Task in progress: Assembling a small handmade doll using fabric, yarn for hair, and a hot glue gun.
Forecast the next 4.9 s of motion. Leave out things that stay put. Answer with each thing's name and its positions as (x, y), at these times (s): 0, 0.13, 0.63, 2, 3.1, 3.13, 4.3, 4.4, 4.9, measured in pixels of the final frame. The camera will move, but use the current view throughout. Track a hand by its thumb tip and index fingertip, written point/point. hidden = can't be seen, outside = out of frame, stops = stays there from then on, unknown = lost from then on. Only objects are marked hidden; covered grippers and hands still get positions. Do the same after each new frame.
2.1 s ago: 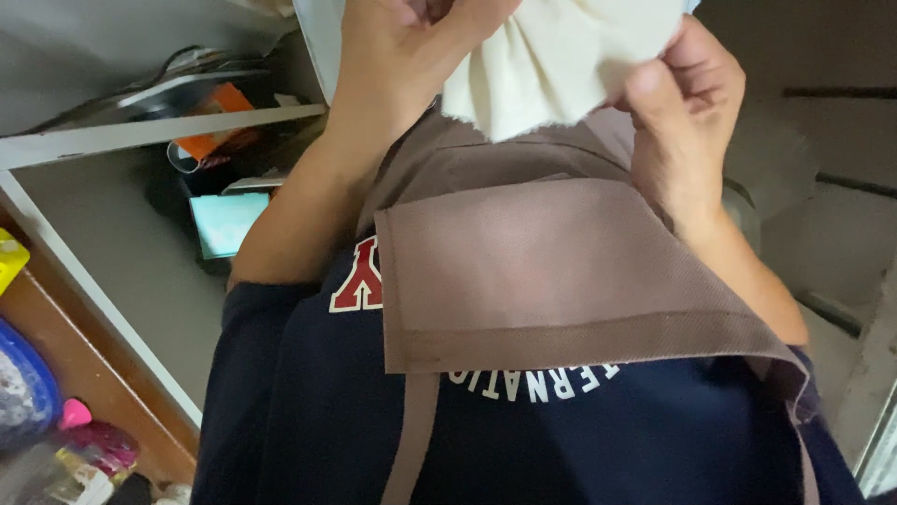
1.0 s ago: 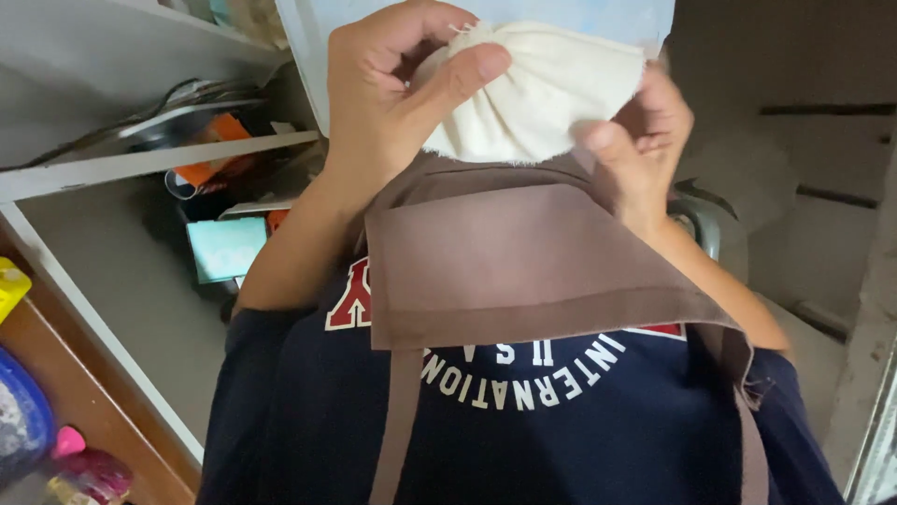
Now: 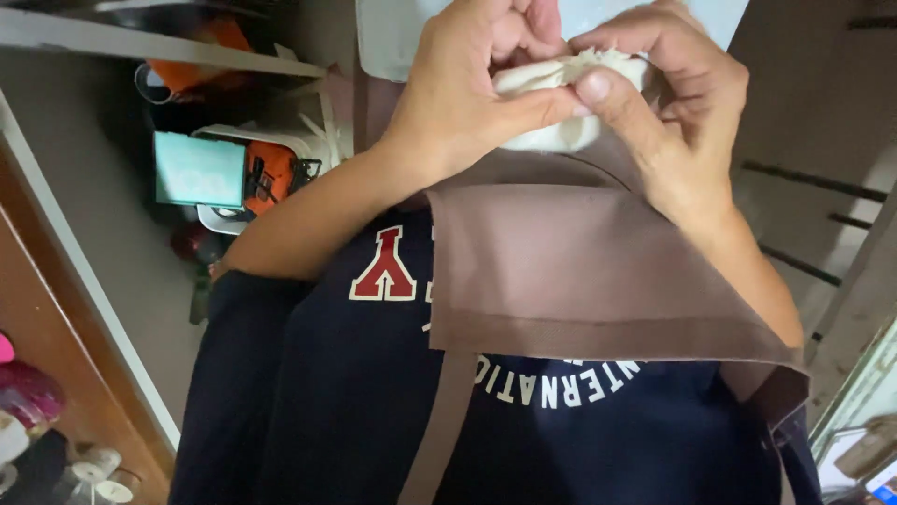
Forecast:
cream gathered fabric piece: (568, 87) (551, 89) (407, 127) (190, 195) (167, 160) (169, 159) (185, 150) (192, 150) (223, 148)
yellow hot glue gun: hidden hidden hidden hidden (376, 63) (376, 60) (408, 48) (405, 49) (389, 94)
left hand: (595, 102)/(552, 70) (582, 107)/(523, 50) (395, 101)/(398, 85) (168, 199)/(160, 175) (194, 164)/(152, 156) (196, 163)/(155, 156) (213, 157)/(171, 140) (216, 158)/(178, 139) (229, 144)/(206, 112)
right hand: (602, 76)/(603, 38) (574, 75)/(583, 58) (429, 88)/(431, 49) unknown

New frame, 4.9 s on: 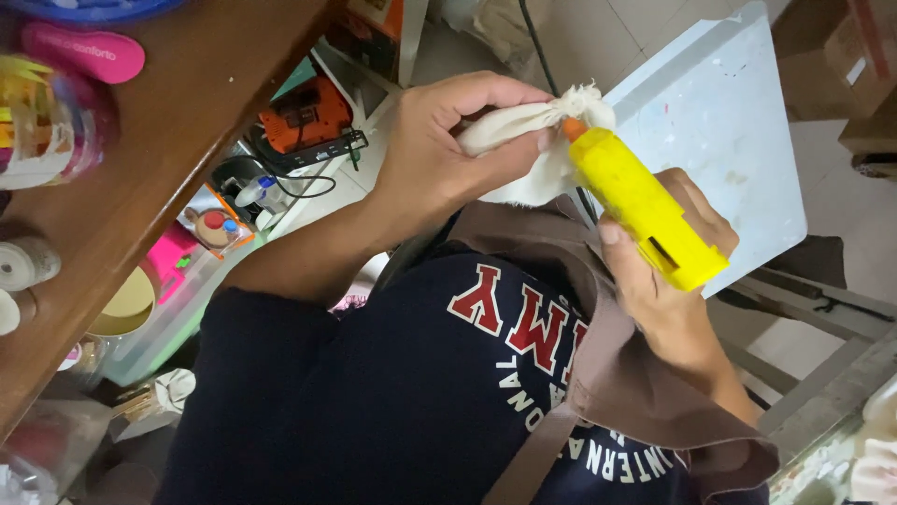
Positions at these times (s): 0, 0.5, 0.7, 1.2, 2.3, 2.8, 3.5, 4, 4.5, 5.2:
cream gathered fabric piece: (533, 137) (537, 149) (546, 154) (537, 156) (662, 270) (628, 266) (722, 291) (719, 278) (727, 269) (734, 259)
yellow hot glue gun: (645, 206) (641, 210) (664, 209) (669, 200) (825, 196) (756, 164) (746, 201) (742, 210) (733, 194) (734, 190)
short white cord: hidden hidden hidden hidden hidden hidden hidden (725, 282) (769, 302) (755, 292)
left hand: (546, 142)/(551, 111) (550, 142)/(554, 108) (547, 139)/(552, 107) (544, 143)/(548, 114) (707, 253)/(711, 221) (651, 232)/(653, 206) (738, 268)/(738, 242) (735, 270)/(735, 255) (737, 252)/(733, 236) (730, 251)/(721, 231)
right hand: (608, 221)/(624, 216) (604, 226)/(625, 215) (622, 222)/(640, 226) (633, 215)/(630, 227) (797, 293)/(783, 219) unknown

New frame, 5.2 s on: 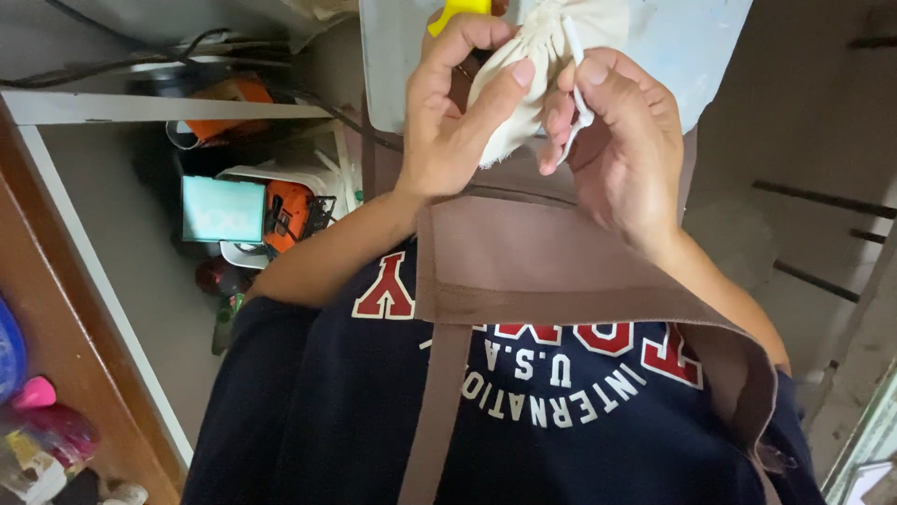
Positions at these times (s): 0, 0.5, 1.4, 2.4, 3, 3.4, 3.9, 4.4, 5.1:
cream gathered fabric piece: (541, 67) (548, 70) (547, 70) (563, 95) (558, 89) (555, 80) (551, 64) (547, 58) (544, 70)
yellow hot glue gun: (462, 13) (477, 16) (475, 12) (480, 19) (454, 25) (469, 26) (465, 24) outside (476, 13)
short white cord: (579, 84) (580, 104) (600, 49) (591, 82) (572, 124) (568, 82) (558, 71) (573, 52) (574, 40)
left hand: (521, 69)/(508, 53) (533, 97)/(522, 70) (528, 89)/(523, 67) (517, 80)/(521, 48) (521, 79)/(524, 48) (526, 86)/(523, 70) (526, 89)/(520, 70) (521, 82)/(517, 58) (535, 78)/(529, 55)
right hand: (588, 67)/(557, 90) (585, 59)/(575, 105) (615, 59)/(608, 68) (696, 103)/(662, 88) (596, 107)/(598, 107) (562, 100)/(586, 118) (524, 96)/(546, 100) (545, 97)/(555, 91) (562, 66)/(568, 70)

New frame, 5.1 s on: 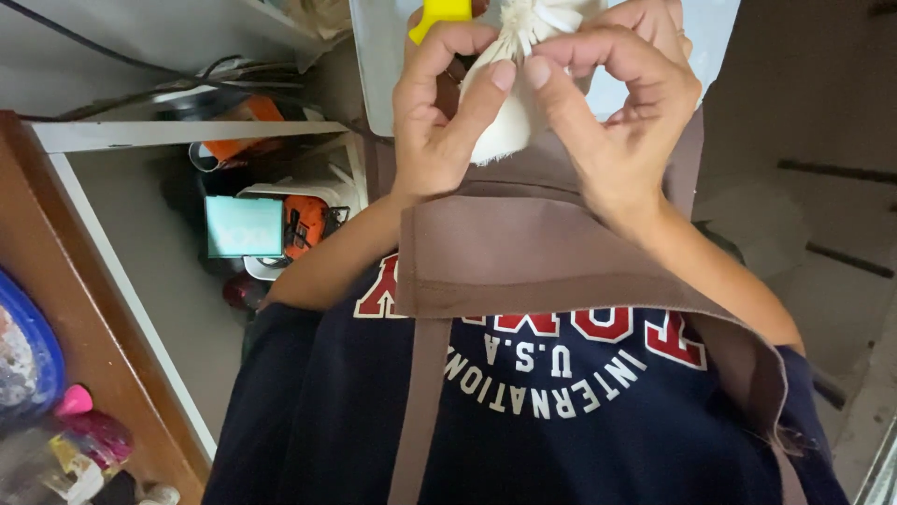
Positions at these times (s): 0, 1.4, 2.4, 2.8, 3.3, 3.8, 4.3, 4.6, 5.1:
cream gathered fabric piece: (516, 63) (516, 49) (474, 108) (409, 108) (412, 112) (411, 111) (404, 109) (393, 102) (393, 106)
yellow hot glue gun: (443, 14) (434, 15) (564, 2) (591, 83) (571, 95) (580, 95) (589, 84) (583, 95) (582, 83)
short white cord: (540, 31) (533, 32) (491, 105) (412, 98) (426, 110) (420, 108) (410, 116) (407, 116) (406, 124)
left hand: (507, 71)/(500, 50) (503, 78)/(493, 51) (471, 91)/(466, 80) (390, 73)/(387, 61) (414, 79)/(399, 56) (404, 77)/(394, 54) (404, 86)/(391, 66) (405, 86)/(389, 68) (403, 96)/(392, 70)
right hand: (531, 57)/(538, 61) (525, 74)/(513, 62) outside (561, 136)/(554, 109) (541, 145)/(537, 129) (552, 143)/(549, 113) (561, 138)/(557, 101) (557, 149)/(551, 105) (554, 136)/(552, 95)

